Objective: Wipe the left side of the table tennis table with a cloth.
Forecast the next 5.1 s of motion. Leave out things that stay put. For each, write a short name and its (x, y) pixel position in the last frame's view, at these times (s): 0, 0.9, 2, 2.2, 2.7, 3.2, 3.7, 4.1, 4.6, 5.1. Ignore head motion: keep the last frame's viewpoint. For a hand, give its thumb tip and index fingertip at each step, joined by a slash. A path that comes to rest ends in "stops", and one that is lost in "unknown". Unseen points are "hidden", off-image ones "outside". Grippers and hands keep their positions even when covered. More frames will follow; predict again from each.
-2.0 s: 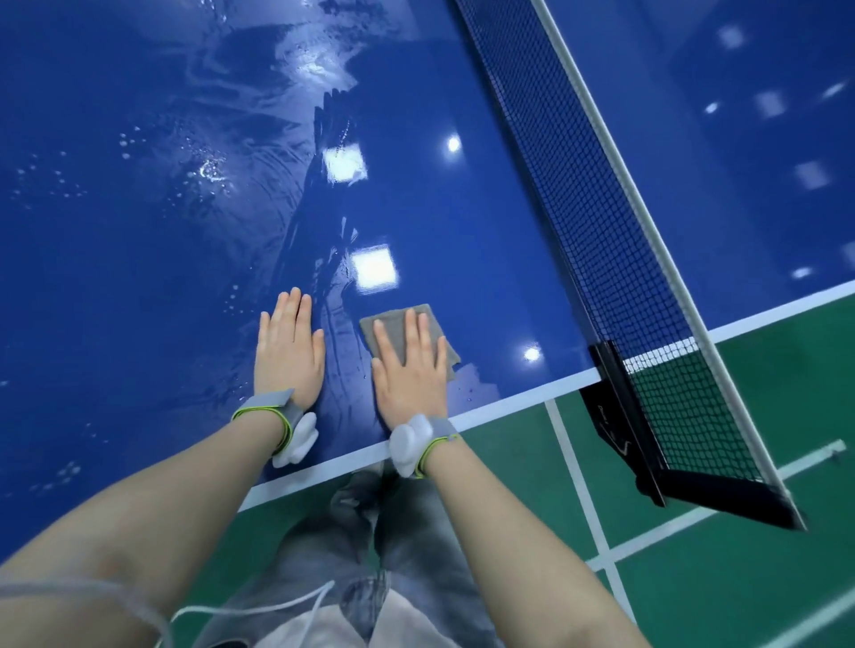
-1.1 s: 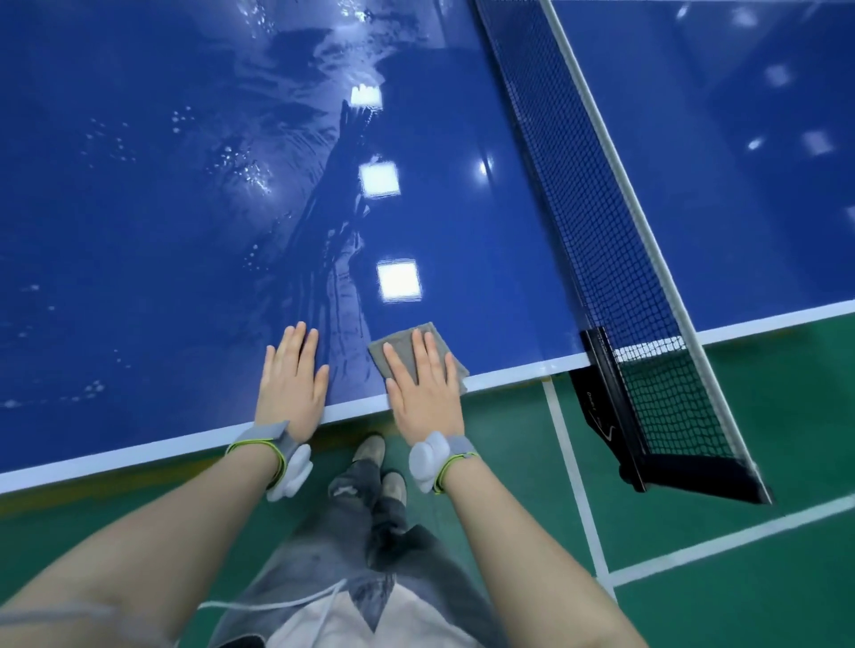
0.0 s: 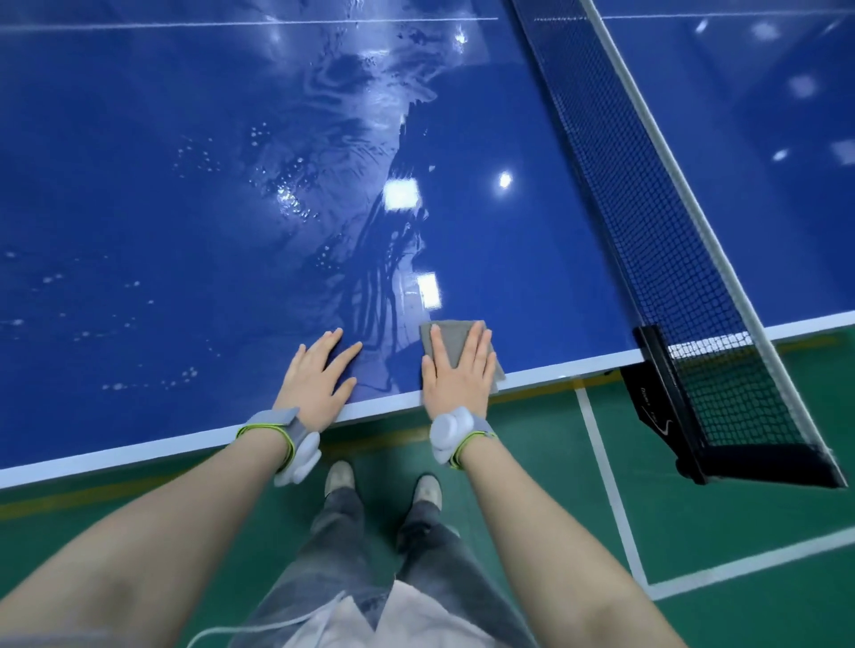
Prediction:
folded gray cloth: (460, 354) (386, 341) (401, 302) (405, 291) (392, 267) (355, 265) (386, 228) (408, 202) (374, 194) (369, 179)
left hand: (351, 369)/(356, 333) (293, 326)/(294, 294) (286, 303)/(297, 279) (286, 299)/(297, 280) (288, 284)/(293, 259) (297, 265)/(290, 238) (307, 242)/(293, 220) (310, 222)/(299, 201) (312, 222)/(300, 202) (312, 201)/(304, 180)
right hand: (426, 355)/(434, 326) (353, 340)/(366, 313) (374, 296)/(388, 275) (376, 289)/(390, 260) (366, 271)/(371, 252) (334, 280)/(336, 276) (358, 234)/(359, 210) (384, 202)/(386, 186) (356, 205)/(347, 185) (349, 189)/(344, 164)

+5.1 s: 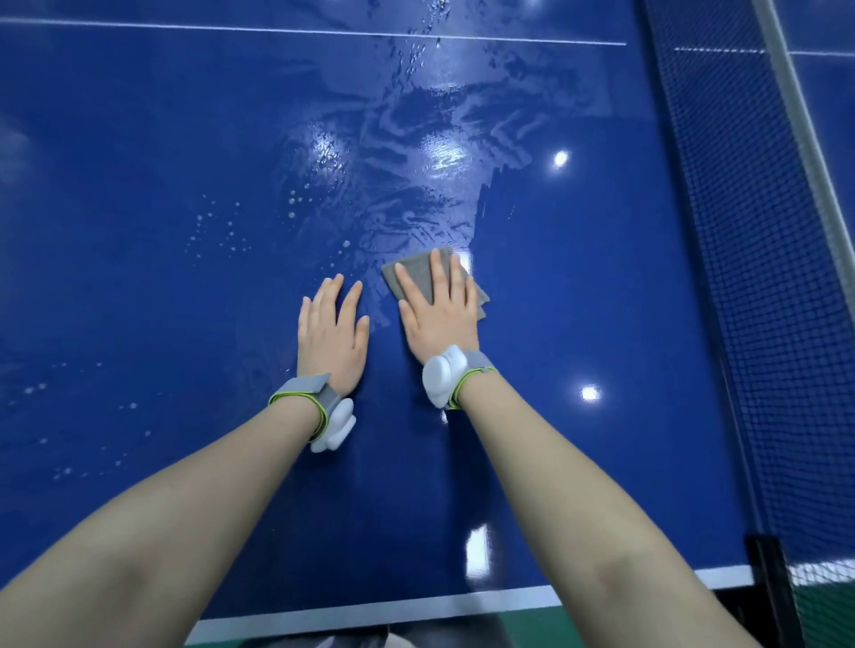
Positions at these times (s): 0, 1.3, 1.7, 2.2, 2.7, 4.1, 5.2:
folded gray cloth: (433, 285) (442, 215) (509, 185) (524, 167) (455, 155) (434, 94) (397, 107)
left hand: (359, 312)/(351, 278) (373, 249)/(365, 225) (373, 237)/(366, 214) (376, 226)/(369, 193) (377, 216)/(369, 199) (380, 177)/(362, 153) (371, 187)/(364, 176)
right hand: (407, 298)/(404, 260) (416, 227)/(413, 193) (481, 186)/(491, 153) (503, 174)/(507, 145) (450, 172)/(438, 136) (424, 107)/(418, 76) (379, 124)/(372, 93)

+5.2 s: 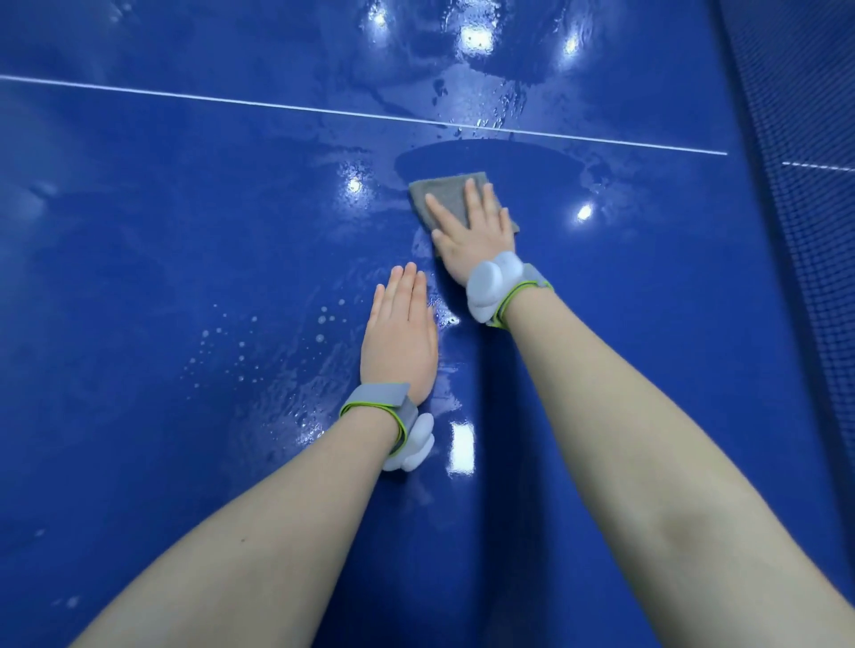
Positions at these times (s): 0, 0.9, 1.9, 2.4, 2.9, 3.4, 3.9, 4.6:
folded gray cloth: (461, 210) (480, 301) (430, 396) (496, 436) (399, 547) (312, 633) outside outside
left hand: (423, 311)/(413, 288) (393, 439)/(379, 370) (341, 504)/(335, 446) (314, 551)/(312, 489) (256, 618)/(267, 545) outside/(222, 591) outside/(198, 625) outside/(190, 644)
right hand: (438, 228)/(433, 191) (464, 320)/(453, 281) (394, 424)/(391, 368) (464, 450)/(466, 397) (358, 584)/(366, 494) outside/(287, 614) outside/(333, 642) outside

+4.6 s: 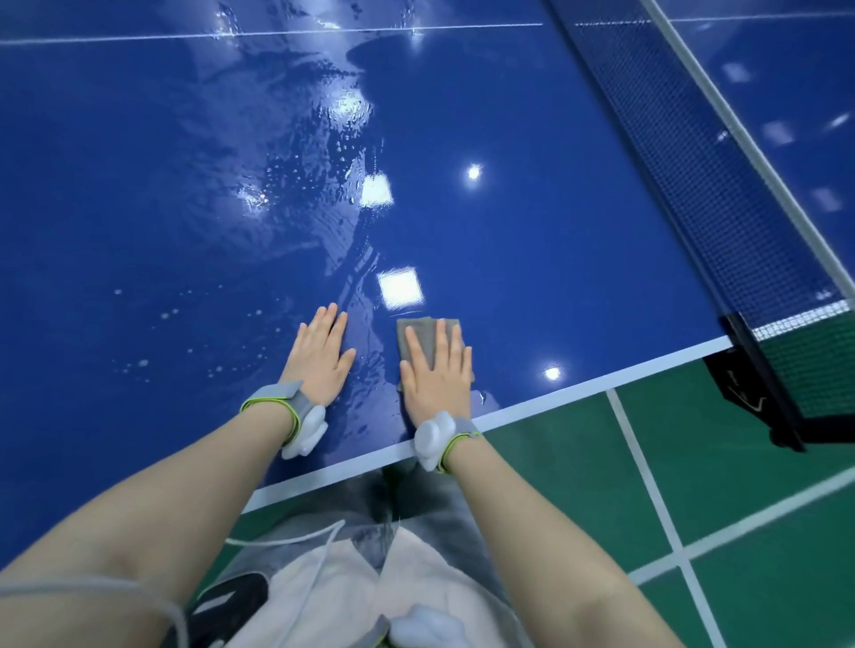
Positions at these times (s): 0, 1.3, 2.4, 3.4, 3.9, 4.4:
folded gray cloth: (433, 353) (482, 401) (310, 433) (363, 375) (334, 357) (278, 340)
left hand: (350, 342)/(339, 305) (345, 444)/(332, 405) (218, 439)/(215, 395) (220, 392)/(208, 347) (215, 388)/(207, 347) (218, 363)/(203, 323)
right hand: (407, 361)/(411, 336) (456, 412)/(460, 373) (279, 460)/(281, 423) (330, 377)/(347, 343) (301, 365)/(313, 333) (252, 355)/(250, 317)

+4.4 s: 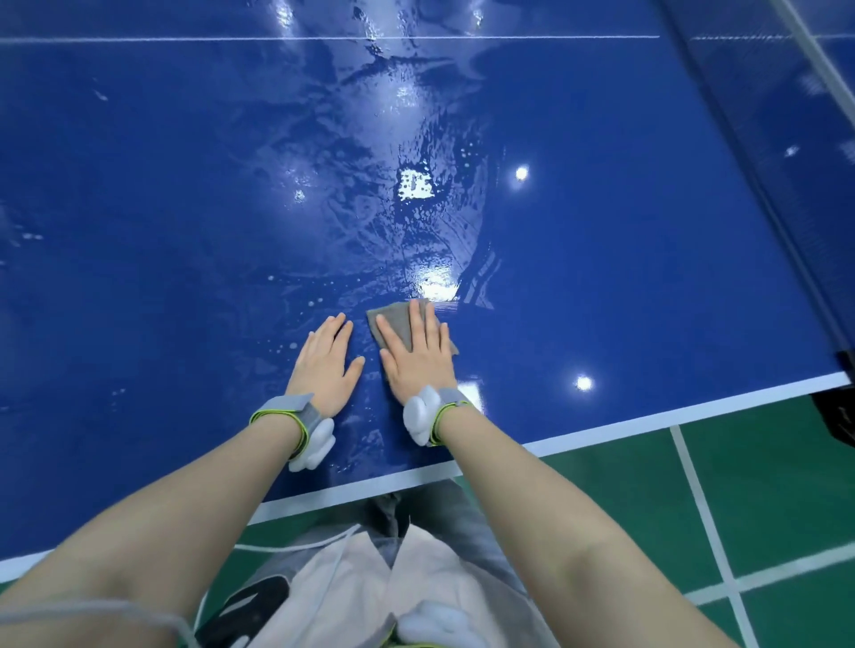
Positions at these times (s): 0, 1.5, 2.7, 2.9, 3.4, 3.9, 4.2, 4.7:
folded gray cloth: (410, 334) (480, 214) (448, 179) (476, 173) (451, 173) (411, 159) (470, 139) (437, 136)
left hand: (359, 351)/(345, 313) (382, 259)/(364, 232) (374, 212)/(366, 196) (374, 210)/(366, 195) (374, 203)/(367, 192) (373, 195)/(363, 184) (372, 190)/(362, 181) (370, 183)/(360, 172)
right hand: (387, 347)/(385, 311) (460, 218)/(463, 191) (431, 185)/(429, 160) (455, 175)/(464, 151) (439, 181)/(435, 166) (396, 169)/(390, 144) (453, 145)/(456, 121) (425, 144)/(421, 119)

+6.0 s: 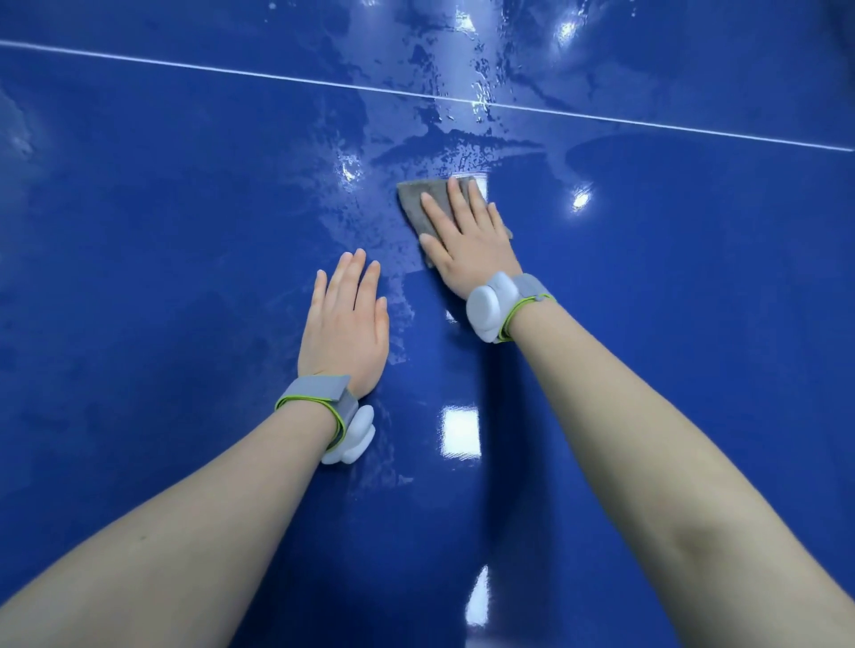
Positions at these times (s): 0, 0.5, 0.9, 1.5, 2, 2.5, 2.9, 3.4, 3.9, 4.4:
folded gray cloth: (450, 216) (504, 177) (556, 165) (515, 138) (411, 140) (419, 169) (463, 200) (378, 269) (344, 347) (416, 387)
left hand: (377, 294)/(367, 257) (375, 288)/(366, 259) (374, 285)/(365, 260) (373, 283)/(366, 262) (365, 283)/(363, 264) (343, 308)/(349, 285) (303, 356)/(310, 329) (273, 389)/(283, 362) (248, 414)/(256, 381) (213, 450)/(221, 400)
right hand: (428, 233)/(432, 189) (467, 185)/(492, 150) (537, 175)/(546, 151) (489, 147)/(500, 116) (386, 153)/(386, 117) (389, 183)/(394, 144) (436, 215)/(445, 178) (353, 285)/(355, 240) (309, 363)/(321, 313) (378, 401)/(399, 350)

